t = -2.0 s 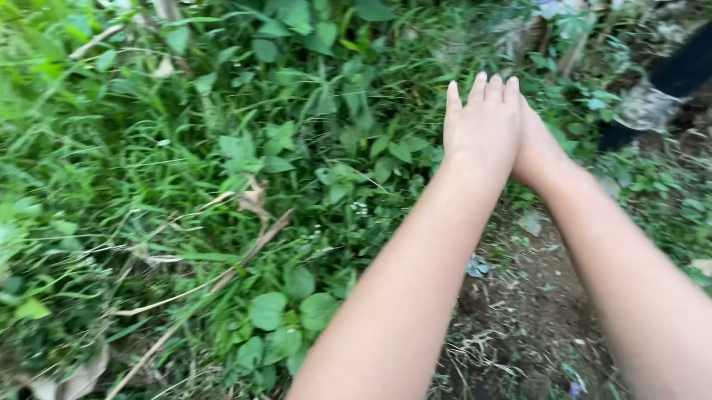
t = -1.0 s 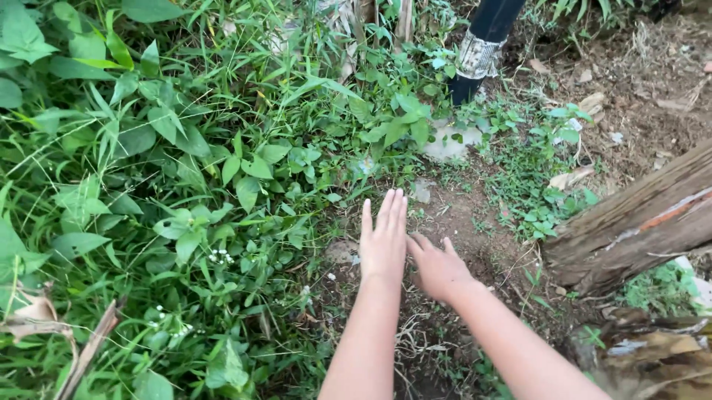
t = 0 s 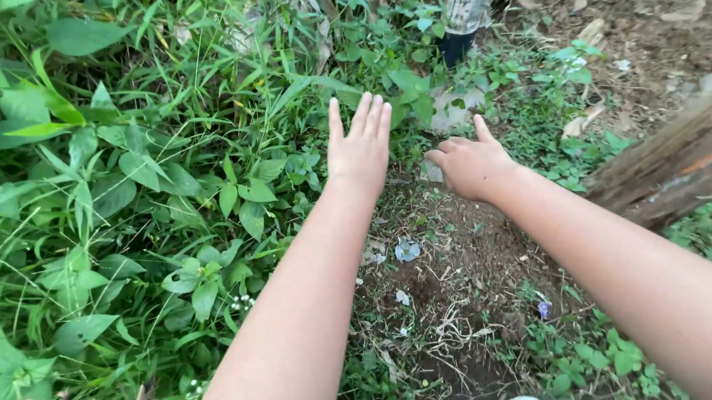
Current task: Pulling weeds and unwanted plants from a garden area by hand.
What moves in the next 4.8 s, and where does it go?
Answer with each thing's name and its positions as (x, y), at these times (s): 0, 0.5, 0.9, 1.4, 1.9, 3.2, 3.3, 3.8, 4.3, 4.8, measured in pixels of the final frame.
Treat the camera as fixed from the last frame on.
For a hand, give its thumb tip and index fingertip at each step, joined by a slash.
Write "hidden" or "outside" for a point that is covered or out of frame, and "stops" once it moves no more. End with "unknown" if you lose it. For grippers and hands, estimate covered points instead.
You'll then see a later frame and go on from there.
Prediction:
bunch of small leafy green weeds: hidden hidden (397, 149) (403, 152) (395, 137) (406, 190) (409, 178) (423, 193) (405, 193) (392, 172)
left hand: (372, 152)/(386, 104) (381, 148)/(380, 110) (377, 143)/(390, 132) (367, 152)/(364, 132) (396, 146)/(392, 132) (365, 147)/(351, 128) (366, 148)/(352, 130) (360, 152)/(346, 135) (379, 167)/(376, 149) (387, 177)/(385, 173)
right hand: (450, 181)/(428, 156) (394, 168)/(388, 154) (406, 154)/(397, 150) (409, 152)/(413, 152) (401, 143)/(402, 136) (402, 179)/(409, 188) (399, 166)/(405, 180) (418, 182)/(429, 191) (403, 183)/(400, 189) (398, 174)/(392, 168)

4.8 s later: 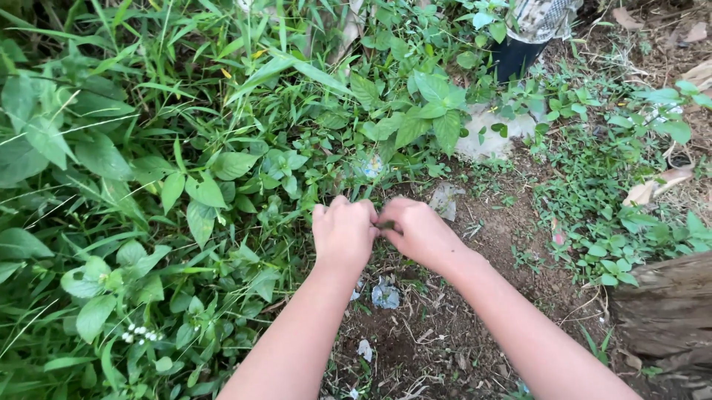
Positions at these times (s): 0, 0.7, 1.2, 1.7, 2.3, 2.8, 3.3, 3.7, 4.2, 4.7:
bunch of small leafy green weeds: (380, 228) (399, 194) (401, 191) (423, 225) (401, 226) (391, 223) (363, 223) (416, 216) (475, 234) (461, 216)
left hand: (373, 233)/(372, 227) (373, 207)/(375, 202) (374, 205)/(375, 200) (397, 233)/(397, 231) (406, 257)/(394, 254) (409, 263)/(404, 257) (367, 249)/(360, 248) (428, 242)/(426, 244) (485, 259)/(477, 259) (472, 243)/(465, 244)
right hand: (387, 234)/(382, 224) (427, 176)/(429, 171) (430, 198)/(421, 192) (402, 261)/(408, 255) (412, 246)/(412, 231) (422, 262)/(411, 232) (509, 170)/(503, 160) (510, 204)/(495, 196) (491, 200)/(490, 198) (497, 214)/(501, 213)

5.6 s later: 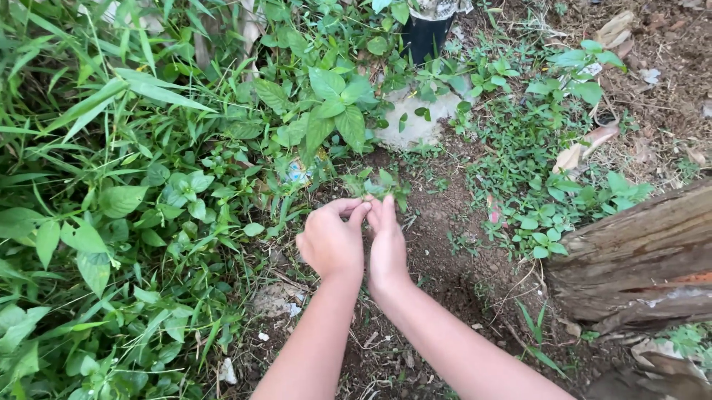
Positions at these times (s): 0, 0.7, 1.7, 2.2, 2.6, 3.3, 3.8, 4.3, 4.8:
bunch of small leafy green weeds: (376, 187) (374, 197) (326, 186) (337, 201) (318, 196) (370, 188) (421, 203) (446, 219) (445, 199)
left hand: (363, 207)/(359, 206) (365, 223)/(362, 222) (328, 210)/(327, 207) (334, 223)/(325, 225) (319, 214)/(312, 218) (371, 209)/(360, 210) (419, 224)/(410, 223) (442, 241)/(432, 242) (452, 222)/(456, 226)
right hand: (394, 201)/(367, 196) (447, 195)/(450, 186) (341, 191)/(344, 191) (339, 221)/(337, 218) (335, 250)/(359, 243) (379, 212)/(375, 213) (522, 236)/(520, 234) (536, 255)/(548, 258) (488, 204)/(489, 211)

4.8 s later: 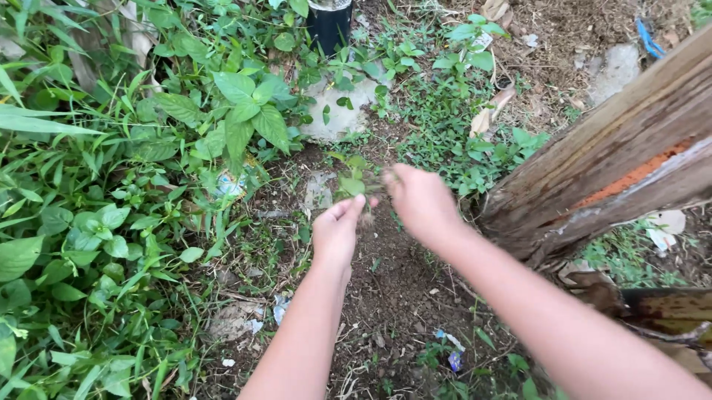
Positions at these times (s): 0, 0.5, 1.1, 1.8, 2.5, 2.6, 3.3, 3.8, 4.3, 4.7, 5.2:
bunch of small leafy green weeds: (353, 181) (336, 187) (367, 192) (362, 196) (320, 185) (319, 183) (326, 168) (332, 171) (321, 174) (251, 186) (7, 250)
left hand: (364, 201)/(370, 205) (343, 210)/(340, 208) (374, 199)/(368, 210) (369, 204)/(361, 216) (326, 200)/(324, 208) (325, 201)/(326, 211) (334, 177)/(328, 187) (342, 182)/(332, 191) (332, 185)/(325, 197) (267, 197)/(277, 202) (20, 268)/(57, 281)
right hand: (388, 177)/(393, 183) (354, 229)/(358, 194) (460, 186)/(463, 163) (425, 216)/(424, 214) (349, 208)/(349, 205) (348, 211)/(347, 204) (388, 157)/(380, 133) (415, 141)/(423, 141) (392, 161)/(396, 163) (268, 195)/(275, 194) (31, 286)/(49, 281)

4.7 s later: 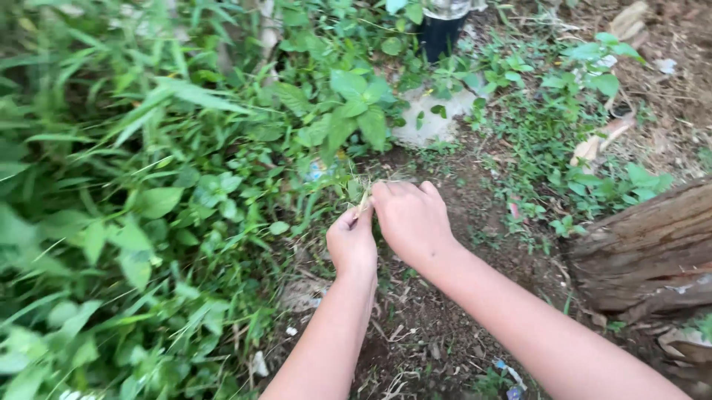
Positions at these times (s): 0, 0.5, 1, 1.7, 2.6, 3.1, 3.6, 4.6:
bunch of small leafy green weeds: (358, 191) (183, 216) outside (61, 248) (135, 220) (117, 220) (116, 210) (71, 227)
left hand: (367, 204)/(374, 210) (188, 232)/(205, 247) outside/(11, 312) (90, 259)/(96, 288) (143, 226)/(152, 254) (125, 229)/(141, 246) (127, 217)/(145, 230) (87, 234)/(110, 254)
right hand: (376, 204)/(382, 204) (196, 249)/(204, 246) (39, 289)/(8, 296) (289, 201)/(284, 198) (260, 195)/(257, 188) (279, 187)/(276, 183) (274, 191)/(279, 188) (269, 166)/(268, 171)

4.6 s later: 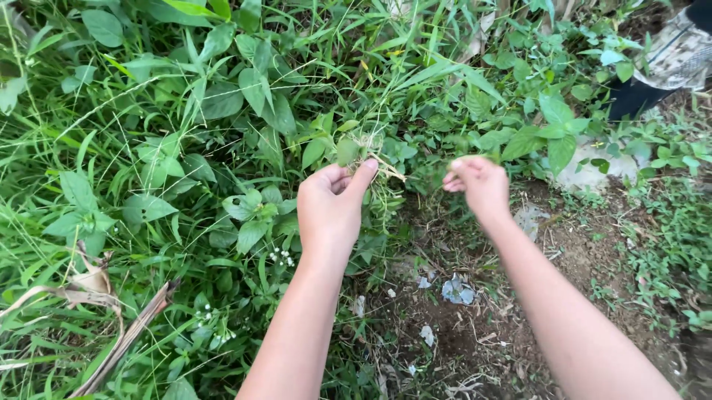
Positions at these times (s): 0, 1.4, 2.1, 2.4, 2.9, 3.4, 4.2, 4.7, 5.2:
bunch of small leafy green weeds: (360, 156) (357, 139) (334, 150) (347, 160) (353, 169) (367, 132) (194, 136) (74, 110) outside
left hand: (372, 164)/(367, 185) (372, 166)/(355, 149) (348, 164)/(321, 163) (360, 177)/(341, 175) (366, 183)/(344, 178) (382, 150)/(357, 145) (219, 164)/(211, 167) (232, 31)/(225, 42) outside
right hand: (453, 166)/(448, 170) (382, 142)/(375, 141) (396, 188)/(379, 169) (392, 183)/(392, 174) (414, 215)/(415, 216) (504, 154)/(503, 166) (225, 184)/(221, 164) (227, 136)/(241, 92) outside

